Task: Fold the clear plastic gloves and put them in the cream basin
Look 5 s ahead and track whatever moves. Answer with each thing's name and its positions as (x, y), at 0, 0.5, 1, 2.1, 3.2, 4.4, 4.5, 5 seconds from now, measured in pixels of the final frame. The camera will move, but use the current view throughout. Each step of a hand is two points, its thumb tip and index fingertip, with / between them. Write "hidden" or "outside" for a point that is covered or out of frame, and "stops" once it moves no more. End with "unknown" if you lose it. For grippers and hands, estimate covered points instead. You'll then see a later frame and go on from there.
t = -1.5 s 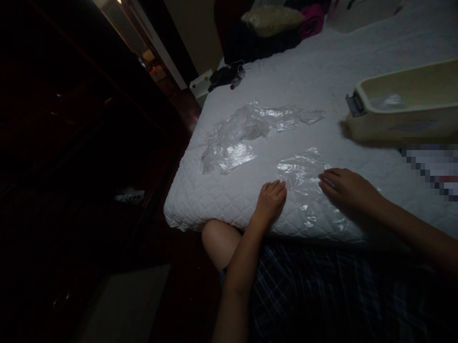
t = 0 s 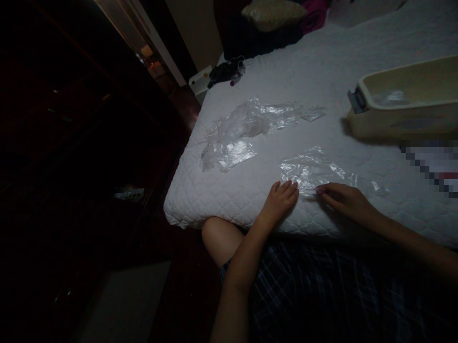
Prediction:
right hand: (319, 193)/(315, 194) (319, 184)/(322, 177) (321, 186)/(319, 183) (319, 194)/(310, 191) (311, 200)/(300, 187) (333, 212)/(315, 207) (331, 213)/(313, 208) (328, 218)/(309, 211)

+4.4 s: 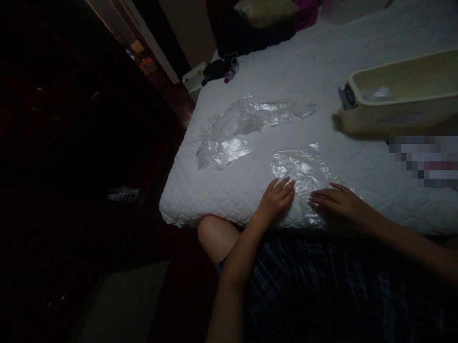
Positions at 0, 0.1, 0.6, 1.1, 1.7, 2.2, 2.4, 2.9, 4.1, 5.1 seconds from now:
clear plastic glove: (306, 179) (306, 179) (305, 179) (306, 178) (301, 171) (299, 171) (299, 170) (298, 171) (302, 173) (302, 172)
left hand: (289, 197)/(294, 192) (291, 198)/(295, 193) (292, 199)/(295, 194) (292, 199)/(295, 194) (293, 199)/(297, 195) (293, 198)/(296, 193) (293, 199)/(296, 194) (294, 199)/(297, 195) (291, 197)/(298, 192) (303, 204)/(309, 196)
right hand: (325, 206)/(308, 201) (323, 207)/(306, 202) (321, 211)/(303, 205) (319, 205)/(306, 203) (308, 187)/(304, 188) (306, 184)/(303, 181) (304, 181)/(301, 177) (304, 179)/(301, 170) (331, 187)/(324, 184) (334, 196)/(320, 193)

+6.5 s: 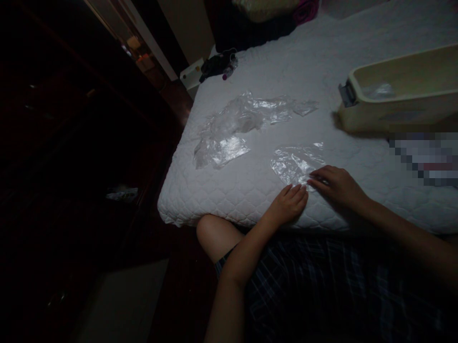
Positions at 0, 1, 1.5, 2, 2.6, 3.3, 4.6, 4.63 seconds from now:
left hand: (301, 203)/(307, 195) (300, 204)/(308, 195) (300, 204)/(310, 193) (300, 204)/(308, 194) (301, 204)/(309, 194) (337, 208)/(340, 203) (314, 178)/(312, 171) (313, 178)/(311, 171)
right hand: (309, 181)/(309, 179) (324, 178)/(320, 175) (350, 183)/(341, 179) (344, 185)/(334, 181) (342, 185)/(333, 182) (341, 184)/(335, 181) (335, 188)/(327, 178) (335, 188)/(327, 179)

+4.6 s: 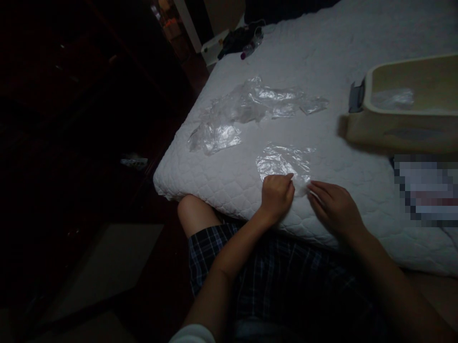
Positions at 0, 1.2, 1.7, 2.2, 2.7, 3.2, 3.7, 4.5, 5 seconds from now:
clear plastic glove: (288, 170) (285, 172) (284, 170) (284, 171) (284, 170) (283, 171) (283, 172) (284, 173) (285, 179)
left hand: (292, 183)/(293, 176) (288, 205)/(293, 194) (290, 201)/(292, 192) (251, 170)/(252, 167) (258, 165)/(257, 165) (262, 164)/(256, 163) (263, 163)/(259, 163) (260, 167)/(258, 163) (260, 167)/(258, 166)
right hand: (310, 198)/(305, 187) (307, 202)/(299, 195) (311, 199)/(303, 191) (318, 174)/(316, 171) (304, 163)/(305, 164) stops

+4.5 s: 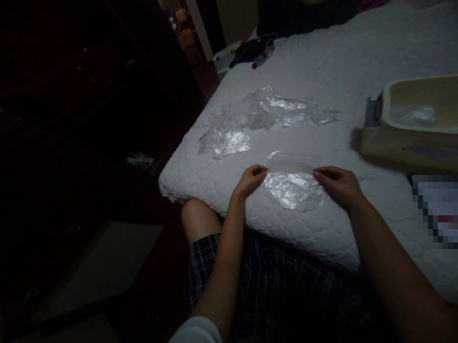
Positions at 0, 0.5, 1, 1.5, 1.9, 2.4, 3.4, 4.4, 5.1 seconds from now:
clear plastic glove: (293, 183) (294, 189) (294, 189) (295, 189) (292, 189) (289, 190) (295, 189) (295, 193) (298, 198)
left hand: (269, 175)/(267, 171) (269, 175)/(267, 173) (267, 176)/(267, 173) (266, 176)/(267, 173) (266, 176)/(267, 172) (275, 189)/(276, 175) (267, 188)/(267, 173) (274, 188)/(275, 168) (272, 191)/(274, 194)
right hand: (312, 175)/(313, 172) (314, 176)/(315, 173) (319, 179)/(315, 176) (326, 177)/(322, 166) (289, 203)/(285, 180) (287, 204)/(284, 178) (320, 181)/(326, 167) (305, 186)/(308, 179) (320, 192)/(314, 194)

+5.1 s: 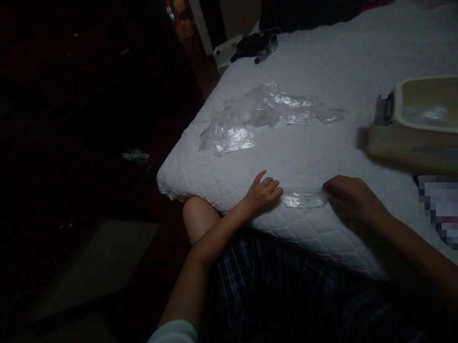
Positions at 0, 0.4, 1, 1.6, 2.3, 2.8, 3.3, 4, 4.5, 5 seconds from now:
left hand: (276, 190)/(278, 193) (280, 201)/(282, 206) (274, 209)/(275, 208) (292, 222)/(290, 198) (290, 219)/(290, 197) (290, 218)/(290, 197) (290, 217)/(289, 196) (286, 220)/(286, 203) (293, 230)/(293, 213) (288, 215)/(294, 211)
right hand: (326, 191)/(319, 193) (334, 194)/(320, 175) (290, 225)/(294, 196) (292, 223)/(295, 196) (310, 221)/(314, 193) (311, 219)/(315, 192) (321, 212)/(329, 185) (321, 206)/(314, 192) (319, 206)/(311, 193) (322, 203)/(315, 187)

